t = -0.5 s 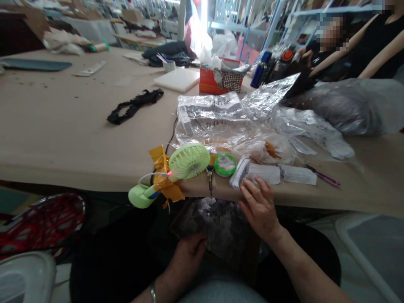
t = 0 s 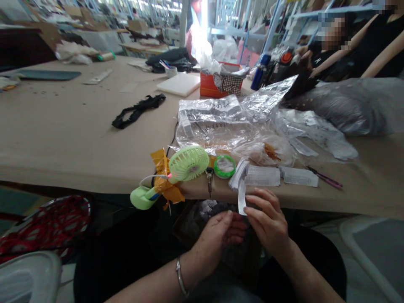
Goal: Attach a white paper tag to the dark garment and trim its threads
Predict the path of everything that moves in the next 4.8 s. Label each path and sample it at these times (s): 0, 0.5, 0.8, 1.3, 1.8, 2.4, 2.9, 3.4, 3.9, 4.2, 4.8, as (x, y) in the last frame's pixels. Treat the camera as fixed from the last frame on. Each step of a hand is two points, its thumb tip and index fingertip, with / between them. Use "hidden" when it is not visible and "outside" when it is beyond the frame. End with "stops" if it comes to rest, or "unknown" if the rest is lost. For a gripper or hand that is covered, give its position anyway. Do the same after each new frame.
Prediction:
white paper tag: (242, 199) (236, 222) (237, 225) (244, 234) (239, 232) (237, 235) (231, 229) (228, 229) (229, 233) (233, 248) (227, 243)
white paper tag: hidden hidden (252, 191) (240, 228) hidden hidden hidden hidden hidden hidden hidden
white paper tag: hidden hidden hidden hidden hidden (297, 190) (230, 233) hidden hidden hidden hidden
left hand: (235, 212)/(243, 220) (240, 207)/(244, 210) (242, 210)/(246, 213) (249, 210)/(255, 213) (249, 215)/(250, 216) (244, 218)/(246, 222) (239, 215)/(238, 213) (237, 211)/(235, 215) (236, 215)/(242, 220) (245, 231)/(250, 246) (238, 225)/(240, 236)
right hand: (249, 212)/(244, 213) (254, 199)/(258, 182) (260, 195)/(256, 191) (247, 229)/(242, 232) (254, 232)/(248, 222) (298, 199)/(294, 195) (236, 234)/(228, 237) (234, 237)/(227, 239) (245, 227)/(244, 211) (241, 240)/(231, 227) (235, 229)/(229, 209)

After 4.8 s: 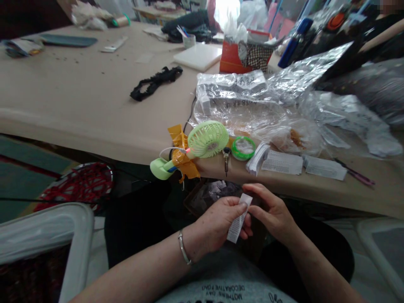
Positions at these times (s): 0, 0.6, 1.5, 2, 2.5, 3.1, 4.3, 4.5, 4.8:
pink-handled thread snips: (355, 173) (355, 173) (355, 173) (355, 173) (355, 173) (355, 173) (351, 166) (347, 169) (323, 177)
white paper tag: (239, 218) (235, 218) (225, 214) hidden hidden hidden hidden hidden hidden
left hand: (253, 204)/(253, 214) (247, 202)/(249, 210) (236, 198)/(237, 209) (226, 187)/(232, 192) (224, 180)/(229, 186) (224, 178)/(227, 186) unknown
right hand: (248, 208)/(244, 188) (245, 203)/(241, 186) (231, 194)/(233, 198) (228, 184)/(228, 188) (228, 180)/(228, 182) (229, 178)/(228, 180) (361, 173)/(353, 168) (359, 171)/(353, 170) unknown

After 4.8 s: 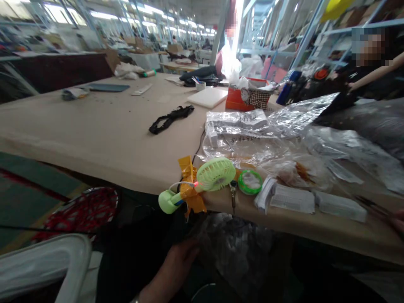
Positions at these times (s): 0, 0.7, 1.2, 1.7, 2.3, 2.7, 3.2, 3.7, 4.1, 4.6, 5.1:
pink-handled thread snips: (349, 216) (274, 241) (271, 249) (262, 234) (244, 215) (242, 221) (241, 216) (241, 214) (240, 214) (241, 215) (244, 215)
left hand: (197, 248)/(203, 247) (217, 221)/(227, 202) (222, 208)/(232, 182) (224, 206)/(233, 183) stops

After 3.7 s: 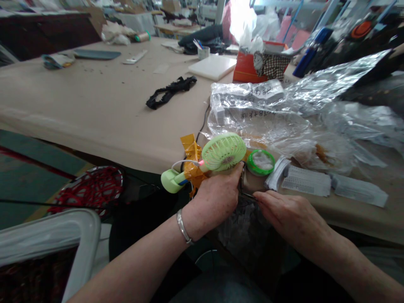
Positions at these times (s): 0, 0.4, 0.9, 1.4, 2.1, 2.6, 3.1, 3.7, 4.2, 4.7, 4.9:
pink-handled thread snips: (250, 195) (249, 195) (250, 196) (252, 196) (247, 198) (244, 197) (245, 197) (245, 196) (244, 197) stops
right hand: (262, 201)/(255, 201) (264, 203)/(255, 201) (263, 205)/(254, 200) (262, 204)/(254, 202) (254, 205)/(246, 200) (251, 204)/(243, 198) (249, 203)/(242, 198) (247, 201)/(241, 199) (246, 201)/(240, 198) (243, 201)/(238, 204) (242, 199)/(238, 205)

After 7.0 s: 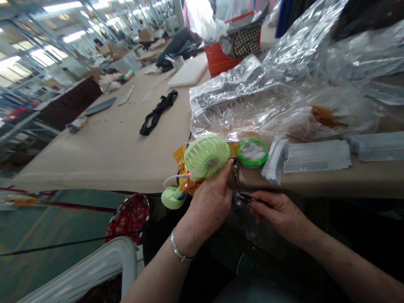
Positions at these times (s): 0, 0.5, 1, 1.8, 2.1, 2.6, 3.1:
pink-handled thread snips: (246, 198) (250, 191) (249, 193) (248, 189) (249, 188) (249, 189) (247, 191)
right hand: (250, 204)/(246, 208) (257, 199)/(251, 202) (258, 199)/(252, 201) (257, 195)/(254, 202) stops

